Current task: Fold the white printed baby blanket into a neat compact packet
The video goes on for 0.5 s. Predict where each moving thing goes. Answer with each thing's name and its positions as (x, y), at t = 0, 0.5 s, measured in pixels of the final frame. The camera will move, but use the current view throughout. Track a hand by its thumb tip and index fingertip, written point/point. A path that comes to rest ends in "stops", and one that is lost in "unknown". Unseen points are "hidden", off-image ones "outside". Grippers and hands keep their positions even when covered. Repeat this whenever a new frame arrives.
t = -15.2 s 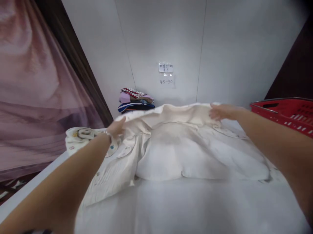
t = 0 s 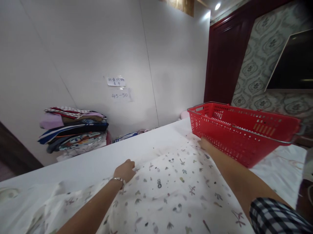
left hand: (133, 172)/(134, 171) (134, 158)/(133, 163)

